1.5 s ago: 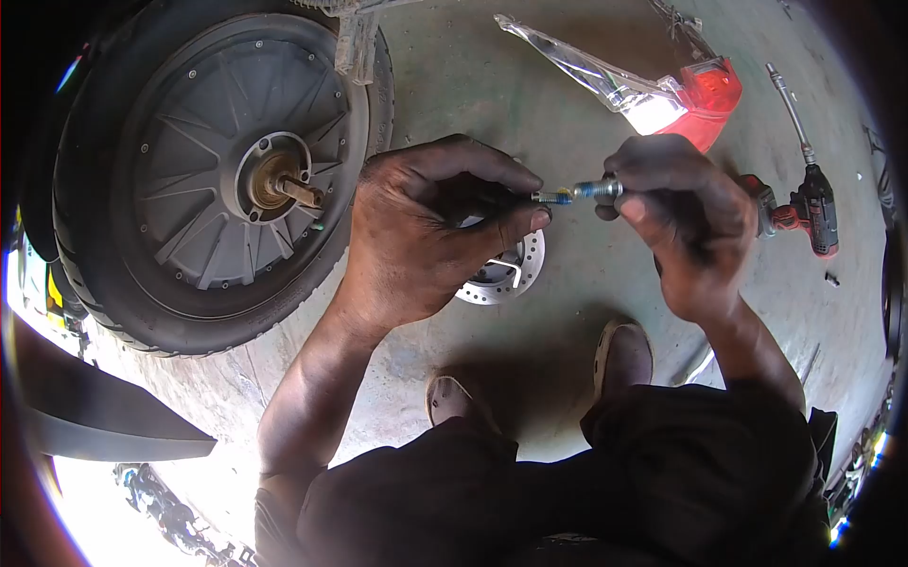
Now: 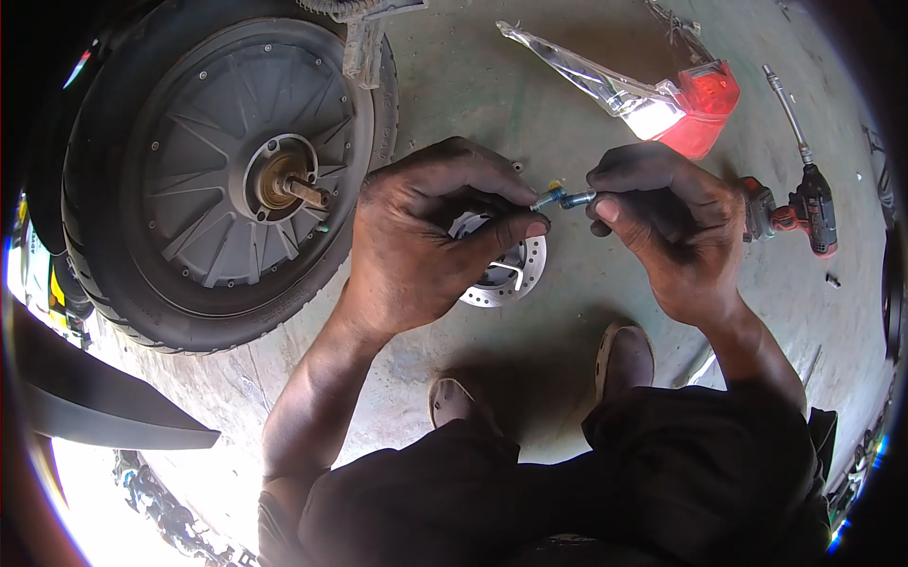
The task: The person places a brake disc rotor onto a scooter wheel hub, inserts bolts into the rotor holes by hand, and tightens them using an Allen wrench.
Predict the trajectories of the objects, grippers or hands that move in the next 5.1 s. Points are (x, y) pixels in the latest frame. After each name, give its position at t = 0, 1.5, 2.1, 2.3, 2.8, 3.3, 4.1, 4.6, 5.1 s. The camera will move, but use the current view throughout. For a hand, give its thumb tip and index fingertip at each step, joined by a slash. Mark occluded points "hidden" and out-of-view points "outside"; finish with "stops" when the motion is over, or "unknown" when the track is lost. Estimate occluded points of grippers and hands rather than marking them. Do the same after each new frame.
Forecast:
silver bolt with blue thread: (579, 200) (581, 223) (575, 229) (574, 224) (581, 213) (467, 185) (474, 200) (531, 246) (556, 231)
silver bolt with blue thread: (548, 198) (550, 229) (542, 237) (543, 240) (543, 237) (426, 303) (375, 288) (475, 248) (501, 236)
left hand: (533, 227)/(525, 203) (528, 250)/(531, 215) (515, 258)/(526, 218) (516, 259)/(524, 222) (516, 263)/(525, 221) (414, 325)/(406, 293) (370, 311)/(361, 286) (472, 268)/(465, 248) (500, 254)/(487, 237)
right hand: (610, 204)/(604, 182) (614, 233)/(609, 225) (605, 248)/(601, 234) (605, 241)/(601, 229) (606, 230)/(606, 205) (514, 174)/(496, 163) (500, 203)/(495, 194) (546, 245)/(540, 237) (561, 240)/(559, 231)

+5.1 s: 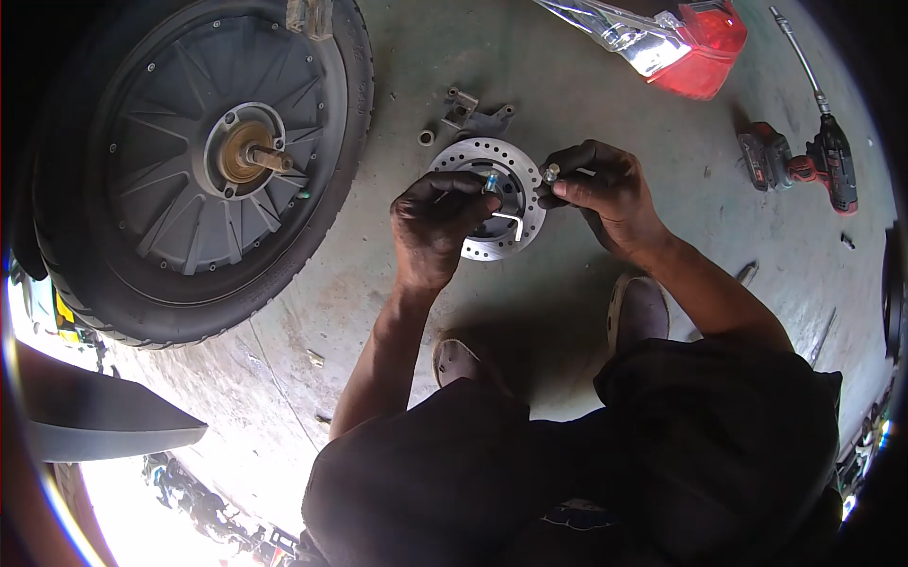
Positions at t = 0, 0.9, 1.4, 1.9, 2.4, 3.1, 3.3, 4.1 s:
silver bolt with blue thread: (552, 173) (544, 130) stops
silver bolt with blue thread: (491, 183) (441, 179) (439, 176) (448, 180) (516, 194) (524, 200) (529, 197) (541, 214)
silver bolt with blue thread: hidden hidden hidden hidden hidden (486, 211) (486, 212) (514, 198)
L-shaped Allen wrench: (498, 214) (498, 214) (498, 214) (498, 214) (498, 214) (498, 214) (467, 254) (470, 289)
left hand: (491, 203)/(476, 185) (445, 204)/(429, 187) (445, 201)/(429, 184) (453, 205)/(436, 188) (516, 218)/(502, 194) (463, 228)/(469, 206) (475, 240)/(479, 221) (496, 229)/(495, 193)
right hand: (559, 184)/(556, 173) (556, 136)/(550, 116) (555, 135)/(549, 121) (570, 141)/(571, 119) (533, 223)/(529, 199) (543, 220)/(536, 210) (543, 220)/(536, 211) (561, 213)/(551, 197)

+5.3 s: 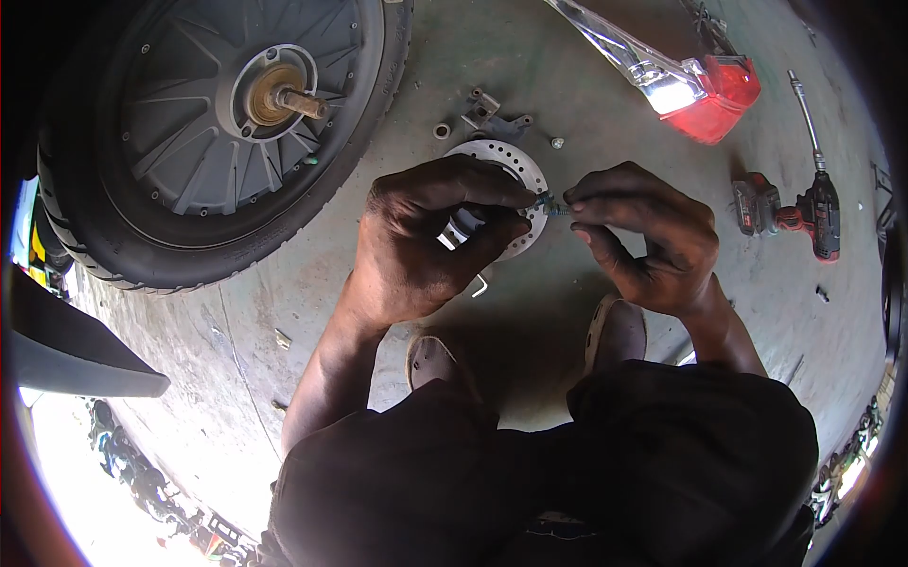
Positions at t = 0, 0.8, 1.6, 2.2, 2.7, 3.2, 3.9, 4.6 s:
silver bolt with blue thread: (559, 208) (560, 209) (560, 212) (561, 212) (561, 226) (562, 223) (558, 232) (566, 218)
silver bolt with blue thread: (536, 204) (530, 203) (532, 209) (530, 215) stops
right hand: (585, 228)/(579, 209) (591, 229)/(588, 218) (585, 233)/(584, 219) (585, 237)/(588, 224) (585, 247)/(591, 233) (586, 246)/(590, 231) (582, 251)/(586, 234) (590, 243)/(592, 222)

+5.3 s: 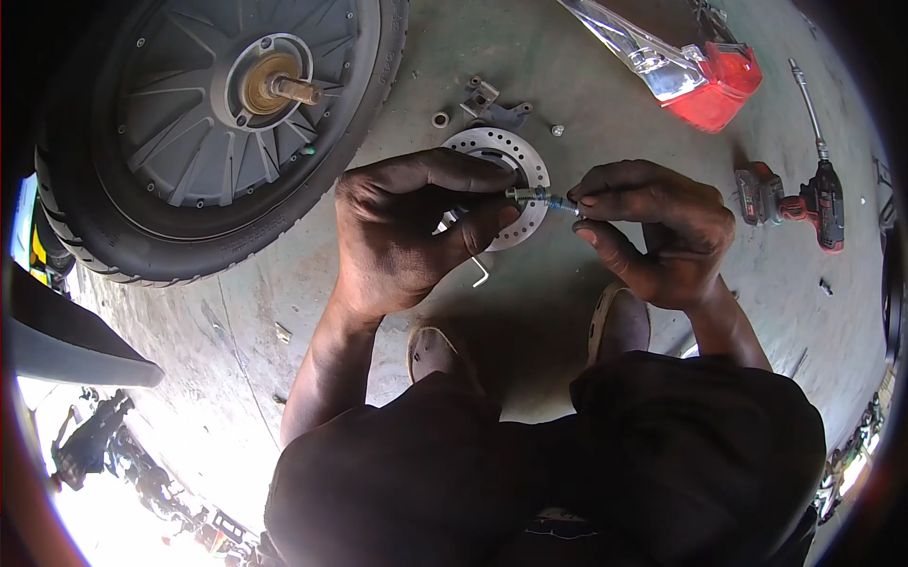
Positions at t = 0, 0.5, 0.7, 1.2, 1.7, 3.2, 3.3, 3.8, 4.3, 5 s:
silver bolt with blue thread: (563, 204) (565, 201) (562, 208) (567, 194) (569, 206) (593, 138) (587, 135) stops
silver bolt with blue thread: (528, 193) (538, 210) (534, 199) (536, 203) (529, 191) (506, 151) (512, 145) (544, 102) (571, 106) (618, 156)
left hand: (502, 218)/(502, 183) (510, 229)/(513, 199) (507, 217)/(511, 189) (507, 222)/(512, 190) (504, 214)/(504, 180) (492, 170)/(488, 144) (499, 161)/(498, 137) (536, 99)/(539, 91) (564, 102)/(565, 94) (611, 154)/(602, 144)
right hand: (586, 231)/(591, 208) (589, 228)/(593, 199) (584, 229)/(587, 205) (589, 219)/(587, 191) (589, 225)/(589, 197) (598, 143)/(604, 116) (596, 142)/(601, 114) (587, 140)/(592, 102) (614, 143)/(627, 92) (627, 163)/(638, 108)

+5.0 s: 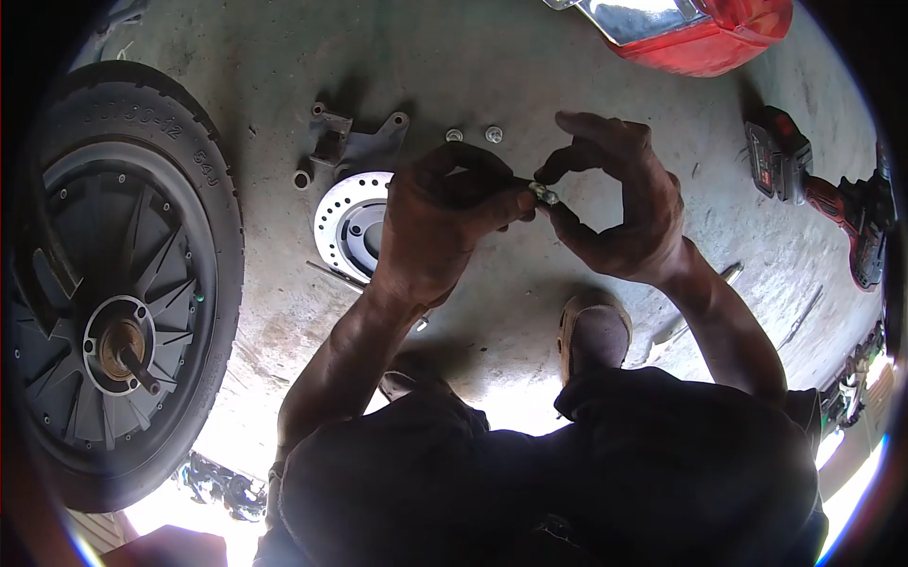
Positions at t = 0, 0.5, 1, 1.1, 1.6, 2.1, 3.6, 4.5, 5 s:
silver bolt with blue thread: (543, 193) (527, 154) stops
perforated brake disc rotor: (377, 235) (377, 235) (377, 235) (377, 235) (386, 239) (391, 372) (118, 370) (125, 422) (129, 415)
left hand: (528, 200)/(513, 175) (403, 228)/(376, 203) (381, 509)/(404, 465) (384, 485)/(400, 440) (343, 256)/(301, 234) (338, 447)/(306, 439) (120, 408)/(87, 405) stops
right hand: (561, 201)/(566, 115) (541, 160)/(535, 112) (626, 353)/(610, 306) (652, 395)/(629, 358) (556, 392)/(534, 345) (456, 365)/(446, 316) (135, 281)/(143, 265) (283, 239)/(280, 201) (541, 172)/(551, 150)

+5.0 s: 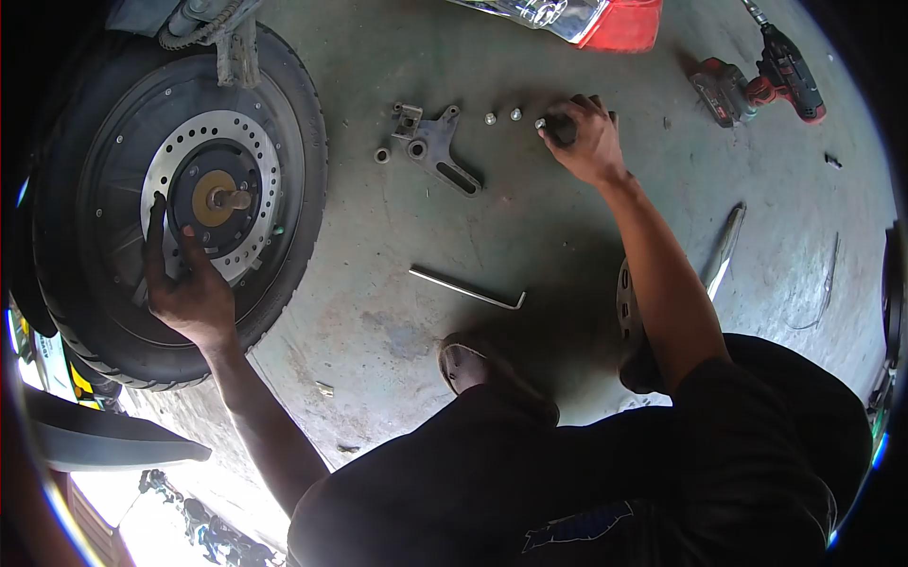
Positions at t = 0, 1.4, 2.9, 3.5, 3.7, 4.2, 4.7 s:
silver bolt with blue thread: (541, 125) (259, 180) hidden hidden hidden hidden hidden
perforated brake disc rotor: (213, 198) (218, 208) (207, 195) (179, 209) (175, 213) (167, 221) (167, 223)
left hand: (183, 225)/(165, 203) (190, 219)/(170, 200) (181, 224)/(159, 206) (171, 250)/(156, 216) stops
right hand: (550, 131)/(553, 114) (272, 185)/(271, 174) (257, 214)/(254, 197) (259, 190)/(253, 189) (253, 194)/(259, 190) (246, 195)/(256, 191) (252, 199)/(254, 187)

